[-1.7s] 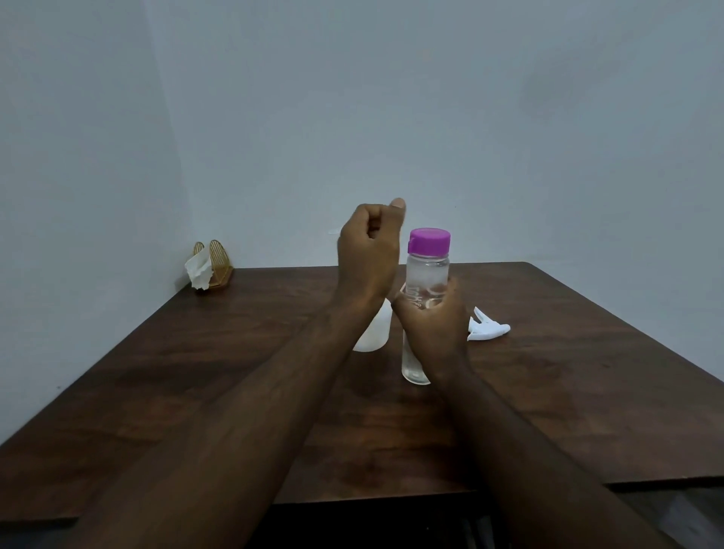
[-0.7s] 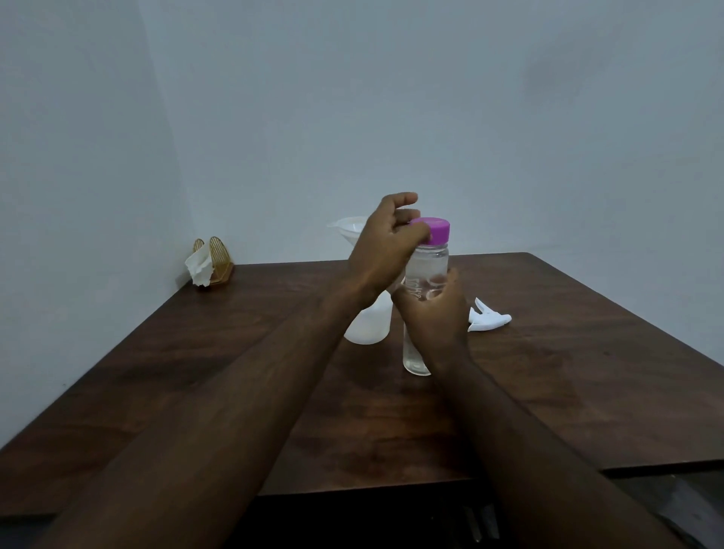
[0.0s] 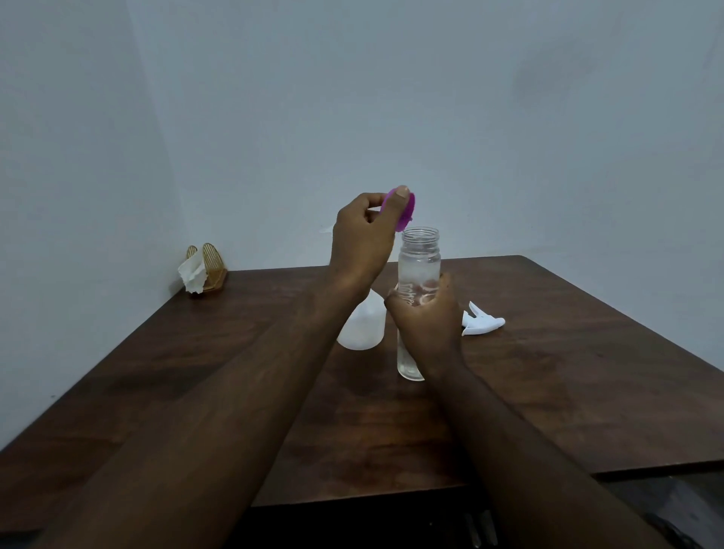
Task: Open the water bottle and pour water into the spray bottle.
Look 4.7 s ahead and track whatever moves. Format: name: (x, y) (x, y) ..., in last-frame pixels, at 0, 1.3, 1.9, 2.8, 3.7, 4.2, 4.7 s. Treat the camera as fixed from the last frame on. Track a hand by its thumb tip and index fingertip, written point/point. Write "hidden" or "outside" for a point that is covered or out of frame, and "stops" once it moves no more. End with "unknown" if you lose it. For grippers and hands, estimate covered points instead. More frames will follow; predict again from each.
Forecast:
clear water bottle: (417, 302) (418, 302) (417, 300) (433, 273) (436, 246) (443, 249) (443, 245)
purple bottle cap: (399, 209) (302, 343) stops
left hand: (401, 186)/(395, 197) (294, 319)/(290, 339) (318, 214)/(331, 248) (326, 225)/(332, 238) stops
right hand: (386, 292)/(416, 282) (387, 283)/(418, 278) (393, 283)/(410, 273) (398, 258)/(420, 254) (396, 246)/(412, 230) (403, 250)/(421, 233) (403, 248)/(426, 232)

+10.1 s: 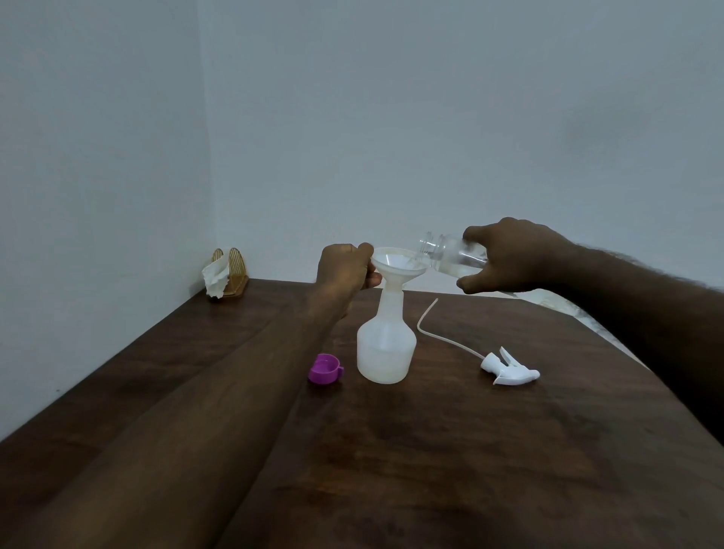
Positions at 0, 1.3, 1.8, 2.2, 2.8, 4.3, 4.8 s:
clear water bottle: (502, 272) (503, 269) (502, 266) (503, 264) (502, 262) (502, 257) (502, 255)

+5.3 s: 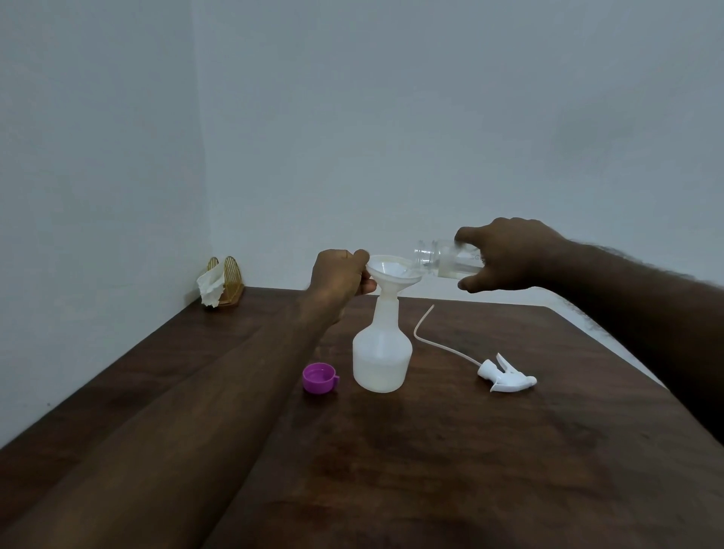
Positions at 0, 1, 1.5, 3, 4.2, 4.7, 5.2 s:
clear water bottle: (499, 261) (499, 255) (500, 251) (493, 217) (475, 204) (467, 209) (489, 214)
right hand: (456, 278)/(454, 237) (460, 272)/(452, 232) (462, 270)/(450, 229) (480, 254)/(448, 215) (465, 232)/(429, 207) (462, 227)/(425, 211) (474, 238)/(445, 206)

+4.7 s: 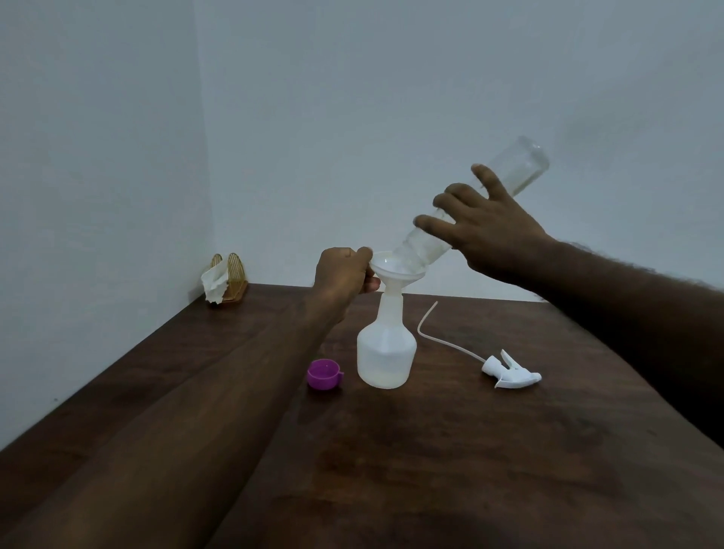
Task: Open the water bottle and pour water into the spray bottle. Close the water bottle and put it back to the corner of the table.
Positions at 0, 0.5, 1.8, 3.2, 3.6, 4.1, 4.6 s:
clear water bottle: (473, 205) (494, 210) (449, 310) (277, 320) (275, 320) (275, 320) (282, 322)
purple bottle cap: (324, 375) (324, 375) (324, 375) (324, 375) (310, 378) (309, 272) (275, 242)
left hand: (367, 253)/(371, 267) (368, 253)/(369, 267) (334, 246)/(354, 285) (241, 301)/(286, 323) (295, 326)/(272, 309) (301, 343)/(266, 308) (301, 344)/(267, 308)
right hand: (468, 223)/(430, 207) (480, 235)/(450, 202) (420, 302)/(455, 271) (293, 375)/(305, 322) (303, 386)/(301, 374) (299, 259)/(312, 249) (270, 242)/(286, 230)

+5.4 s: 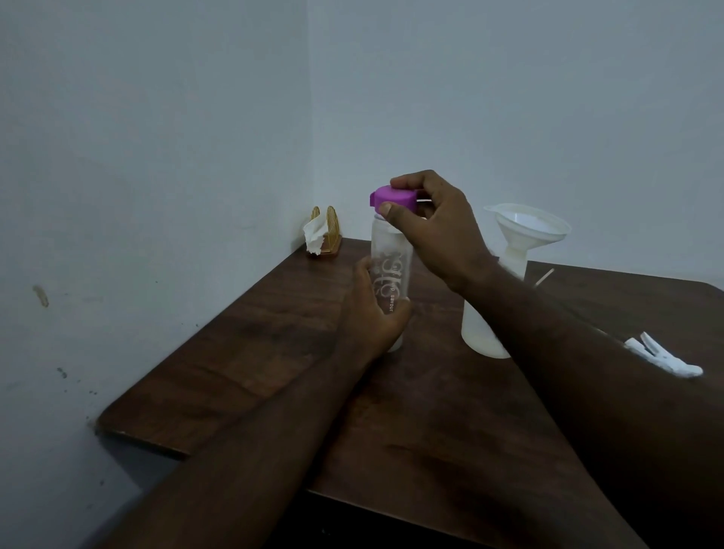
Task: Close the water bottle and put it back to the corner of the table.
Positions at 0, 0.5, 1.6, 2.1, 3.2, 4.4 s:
clear water bottle: (389, 280) (394, 282) (392, 282) (387, 280) (396, 284) (393, 218)
purple bottle cap: (394, 200) (398, 203) (397, 206) (387, 204) (404, 206) (397, 172)
left hand: (408, 299)/(374, 258) (417, 302)/(382, 259) (412, 304)/(382, 259) (413, 301)/(381, 263) (417, 301)/(374, 264) (382, 254)/(376, 246)
right hand: (385, 205)/(394, 182) (389, 212)/(399, 187) (442, 159)/(431, 182) (439, 166)/(434, 191) (374, 196)/(405, 192) (375, 228)/(405, 215)

